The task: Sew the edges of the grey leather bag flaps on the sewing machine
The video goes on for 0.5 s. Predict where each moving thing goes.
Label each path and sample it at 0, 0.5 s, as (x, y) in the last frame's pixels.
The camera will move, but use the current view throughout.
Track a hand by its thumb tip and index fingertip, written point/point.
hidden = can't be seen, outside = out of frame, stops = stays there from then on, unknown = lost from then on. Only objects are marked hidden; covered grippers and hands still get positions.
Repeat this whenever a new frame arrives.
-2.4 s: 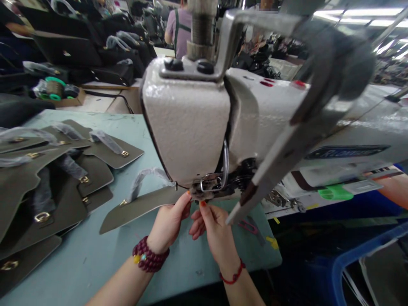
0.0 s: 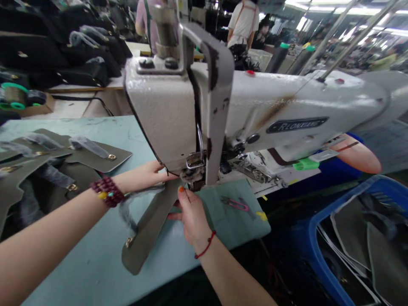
grey leather bag flap with wrapped handle: (153, 221) (169, 234)
right hand: (180, 187)/(172, 191) (184, 189)/(184, 208)

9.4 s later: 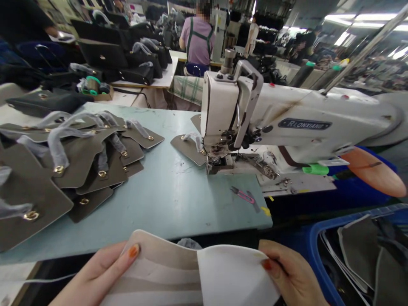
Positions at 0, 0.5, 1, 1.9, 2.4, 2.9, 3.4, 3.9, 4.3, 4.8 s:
grey leather bag flap with wrapped handle: (194, 276) (177, 264) (180, 265) (185, 271) (182, 263) (179, 261) (178, 256) (176, 255) (181, 255) (187, 263)
left hand: (140, 245)/(144, 251) (150, 239)/(153, 241) (141, 236)/(147, 235) (160, 247)/(155, 252) (165, 249)/(162, 254) (170, 248)/(169, 252) (167, 243)/(170, 247) (174, 244)/(176, 250) (174, 240)/(176, 240) (182, 243)/(185, 256)
right hand: (261, 255)/(255, 267) (216, 247)/(208, 225) (212, 244)/(205, 238) (210, 249)/(202, 248) (193, 242)/(182, 240) (184, 238)/(175, 239) (185, 234)/(175, 238) (181, 234)/(173, 234) (186, 235)/(177, 239) (189, 229)/(190, 244)

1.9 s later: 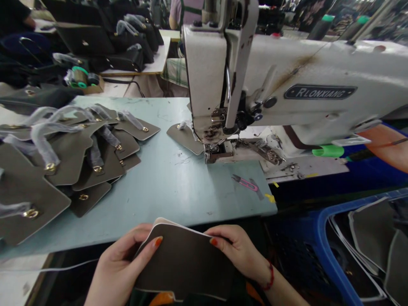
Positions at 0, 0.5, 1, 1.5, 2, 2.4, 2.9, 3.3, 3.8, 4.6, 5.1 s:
grey leather bag flap with wrapped handle: (184, 262) (179, 256) (175, 254) (173, 250) (170, 250) (174, 250) (183, 257) (173, 248) (174, 201) (174, 155) (193, 154)
left hand: (157, 239)/(154, 244) (161, 242)/(159, 247) (166, 241)/(165, 245) (162, 236)/(165, 240) (168, 238)/(170, 245) (167, 234)/(169, 234) (177, 237)/(181, 249) (157, 232)/(158, 247) unknown
right hand: (210, 239)/(201, 238) (189, 235)/(178, 233) (178, 232)/(170, 233) (180, 228)/(170, 232) (174, 228)/(165, 229) (179, 230)/(169, 234) (183, 222)/(186, 237) (183, 227)/(191, 233) (198, 209)/(189, 212) (195, 178)/(191, 185) (205, 156)/(200, 168)

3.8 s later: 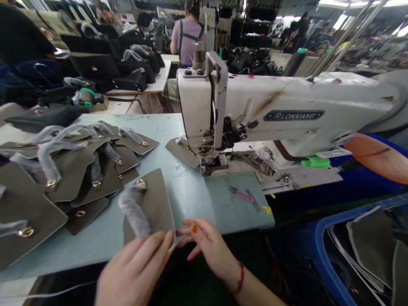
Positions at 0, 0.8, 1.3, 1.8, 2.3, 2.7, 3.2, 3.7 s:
grey leather bag flap with wrapped handle: (171, 219) (172, 174) (188, 175) (188, 172) (184, 165) (185, 169) (186, 170) (182, 161)
right hand: (194, 223)/(185, 227) (191, 192)/(187, 199) (200, 170)/(196, 182) (201, 169)/(197, 180) (200, 170)/(198, 181) (202, 168)/(196, 180) (202, 167)/(195, 178) (199, 175)/(194, 183)

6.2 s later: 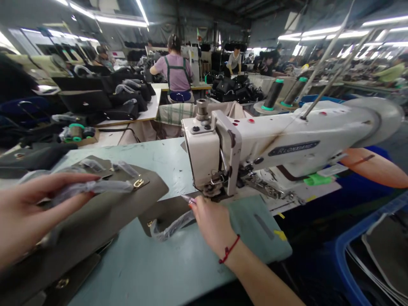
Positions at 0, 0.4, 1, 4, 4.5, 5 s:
grey leather bag flap with wrapped handle: (169, 217) (169, 217) (173, 216) (161, 220) (176, 216) (182, 216)
pink thread snips: (190, 201) (246, 221) stops
right hand: (192, 204)/(194, 210) (249, 227)/(247, 225) (207, 214)/(203, 209) (209, 209)/(202, 215) (207, 199)/(205, 214) (206, 197)/(207, 218)

